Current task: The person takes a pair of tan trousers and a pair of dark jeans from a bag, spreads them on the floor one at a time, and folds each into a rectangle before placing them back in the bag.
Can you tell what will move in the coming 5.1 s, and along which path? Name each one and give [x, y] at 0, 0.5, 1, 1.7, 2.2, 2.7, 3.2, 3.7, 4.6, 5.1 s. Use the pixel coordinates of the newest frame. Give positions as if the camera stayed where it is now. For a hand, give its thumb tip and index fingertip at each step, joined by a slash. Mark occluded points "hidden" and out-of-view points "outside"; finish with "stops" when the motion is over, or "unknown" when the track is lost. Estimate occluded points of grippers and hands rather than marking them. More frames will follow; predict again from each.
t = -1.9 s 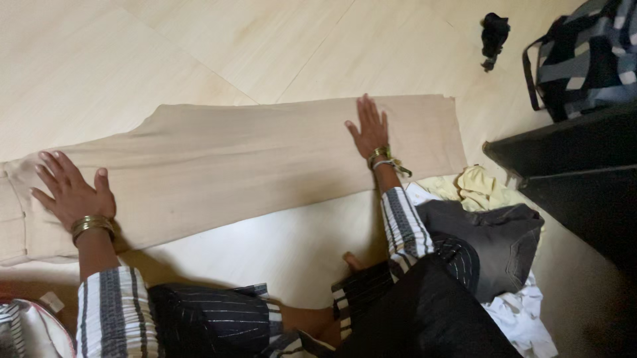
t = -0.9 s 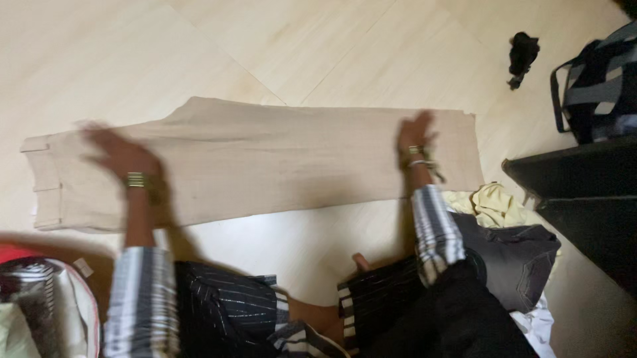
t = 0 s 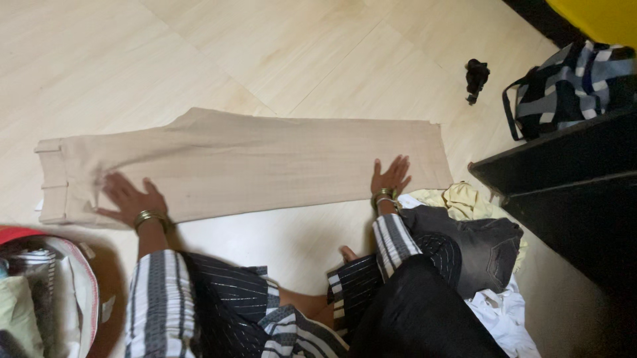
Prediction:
tan trousers: [247, 164] [247, 164] [247, 164] [247, 164] [247, 164] [247, 164] [247, 164] [247, 164] [227, 190] [223, 184]
left hand: [147, 181]/[116, 172] [250, 172]/[240, 153] [169, 170]/[148, 157] [184, 154]/[162, 140] [213, 159]/[201, 140] [169, 182]/[146, 166] [218, 184]/[202, 164] [190, 130]/[170, 102] [188, 184]/[188, 173] [178, 171]/[169, 166]
right hand: [378, 160]/[402, 155] [290, 171]/[292, 152] [331, 150]/[339, 132] [351, 140]/[364, 125] [308, 148]/[315, 127] [373, 159]/[394, 147] [380, 157]/[405, 149] [365, 134]/[364, 114] [410, 156]/[412, 150] [403, 135]/[416, 123]

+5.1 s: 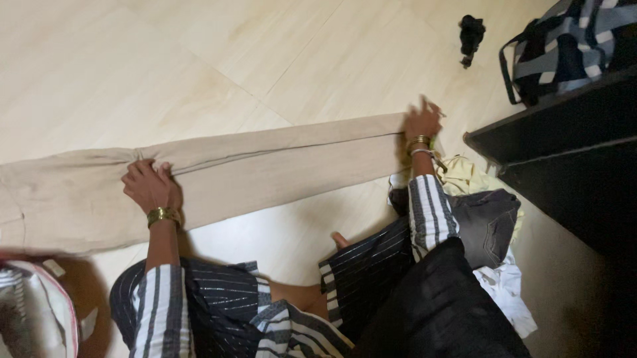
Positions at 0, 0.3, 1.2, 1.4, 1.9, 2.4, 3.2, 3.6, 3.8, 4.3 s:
tan trousers: [214, 181] [217, 186] [220, 188] [220, 188] [220, 188] [220, 188] [221, 185] [212, 186] [198, 190] [178, 191]
left hand: [166, 169]/[155, 164] [164, 177]/[151, 161] [187, 162]/[153, 148] [181, 159]/[144, 149] [181, 160]/[144, 148] [180, 160]/[141, 150] [178, 156]/[140, 146] [185, 162]/[149, 148] [213, 172]/[192, 155] [230, 157]/[235, 153]
right hand: [400, 116]/[413, 103] [378, 130]/[396, 116] [244, 154]/[250, 129] [273, 144]/[281, 121] [328, 131]/[343, 114] [376, 118]/[395, 106] [400, 122]/[421, 115] [408, 112]/[433, 107] [396, 110]/[420, 98] [275, 132]/[277, 110]

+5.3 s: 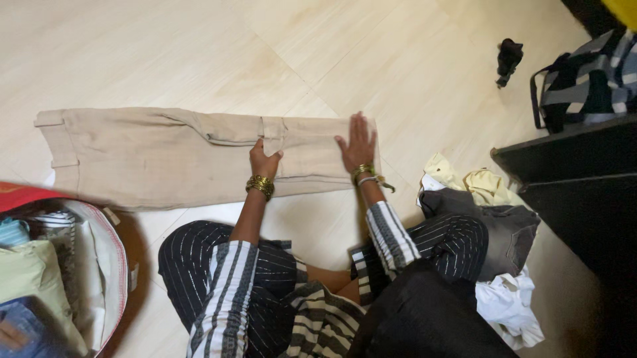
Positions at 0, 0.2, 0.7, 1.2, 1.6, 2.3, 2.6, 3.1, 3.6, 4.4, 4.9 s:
tan trousers: [214, 159] [210, 162] [212, 154] [294, 156] [270, 161] [249, 156] [245, 159] [261, 165] [326, 176] [289, 178] [287, 168]
left hand: [282, 153]/[268, 139] [274, 152]/[257, 137] [300, 167]/[289, 138] [363, 170]/[350, 147] [301, 173]/[302, 169] [286, 167]/[278, 161] [284, 166]/[274, 135] [314, 180]/[294, 151] [257, 176]/[249, 164] [243, 168]/[239, 172] [256, 167]/[242, 173]
right hand: [337, 137]/[354, 116] [359, 135]/[384, 122] [356, 143]/[362, 144] [421, 130]/[423, 131] [377, 131]/[384, 123] [304, 135]/[315, 114] [291, 155]/[300, 129] [350, 163]/[357, 163] [384, 150]/[394, 144] [259, 168]/[269, 132] [237, 152]/[241, 123]

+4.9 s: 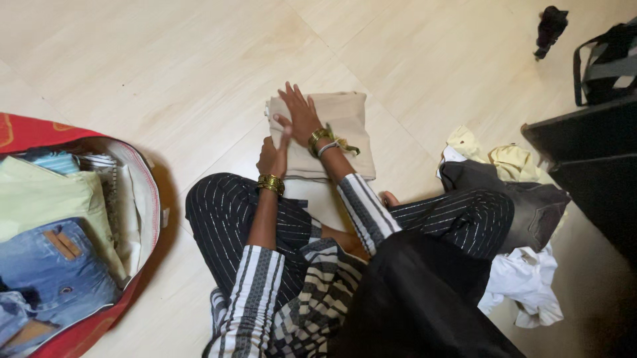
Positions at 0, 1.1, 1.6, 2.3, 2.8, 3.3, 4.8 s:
tan trousers: [320, 135] [320, 137] [320, 137] [335, 128] [342, 134] stops
left hand: [291, 133]/[275, 140] [320, 142]/[308, 114] [321, 142]/[304, 112] [316, 134]/[299, 108] [288, 129]/[290, 123] [315, 152]/[304, 144] [339, 144]/[323, 118]
right hand: [274, 117]/[278, 89] [313, 141]/[322, 113] [335, 131]/[374, 116] [363, 119]/[357, 121] [327, 183]/[318, 149] [364, 143]/[382, 119] [345, 158]/[375, 143]

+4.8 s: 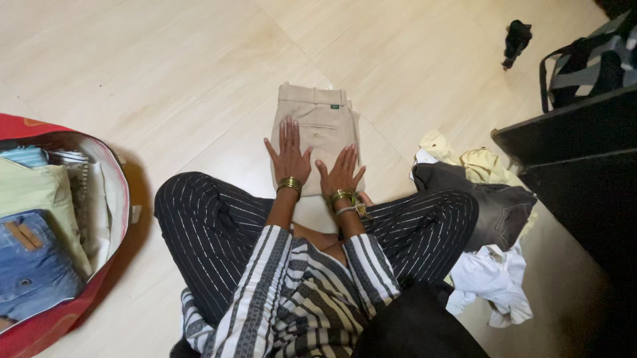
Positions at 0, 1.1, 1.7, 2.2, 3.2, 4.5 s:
tan trousers: [317, 139] [96, 141] outside outside outside hidden
dark gray jeans: [488, 207] hidden hidden hidden hidden [475, 191]
red bag with white lining: [58, 229] [58, 229] [58, 229] [58, 229] outside [47, 237]
left hand: [311, 147]/[294, 121] [111, 192]/[82, 180] outside outside [28, 197]/outside [142, 221]/[147, 211]
right hand: [318, 161]/[348, 147] [166, 141]/[171, 102] outside outside outside [462, 176]/[459, 176]

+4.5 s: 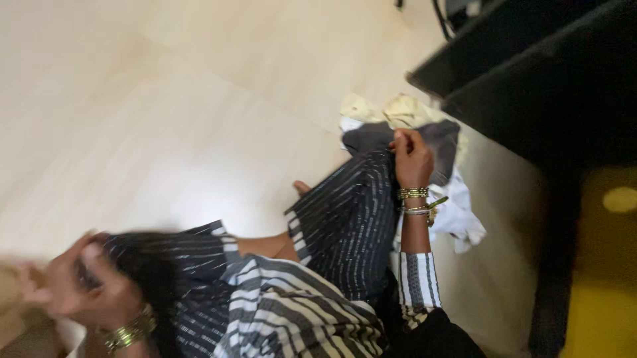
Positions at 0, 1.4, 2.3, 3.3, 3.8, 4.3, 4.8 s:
dark gray jeans: [418, 144] [303, 35] [200, 114] [208, 109] [200, 112] stops
left hand: [86, 249]/[90, 239] [214, 176]/[215, 166] [208, 158]/[183, 157] [2, 149]/outside [176, 117]/[151, 99] [174, 127]/[147, 110] [214, 142]/[199, 121]
right hand: [398, 133]/[398, 134] [403, 6]/outside [246, 166]/[246, 131] [320, 115]/[323, 90] [218, 121]/[215, 93] [356, 90]/[370, 78] [246, 131]/[246, 101]

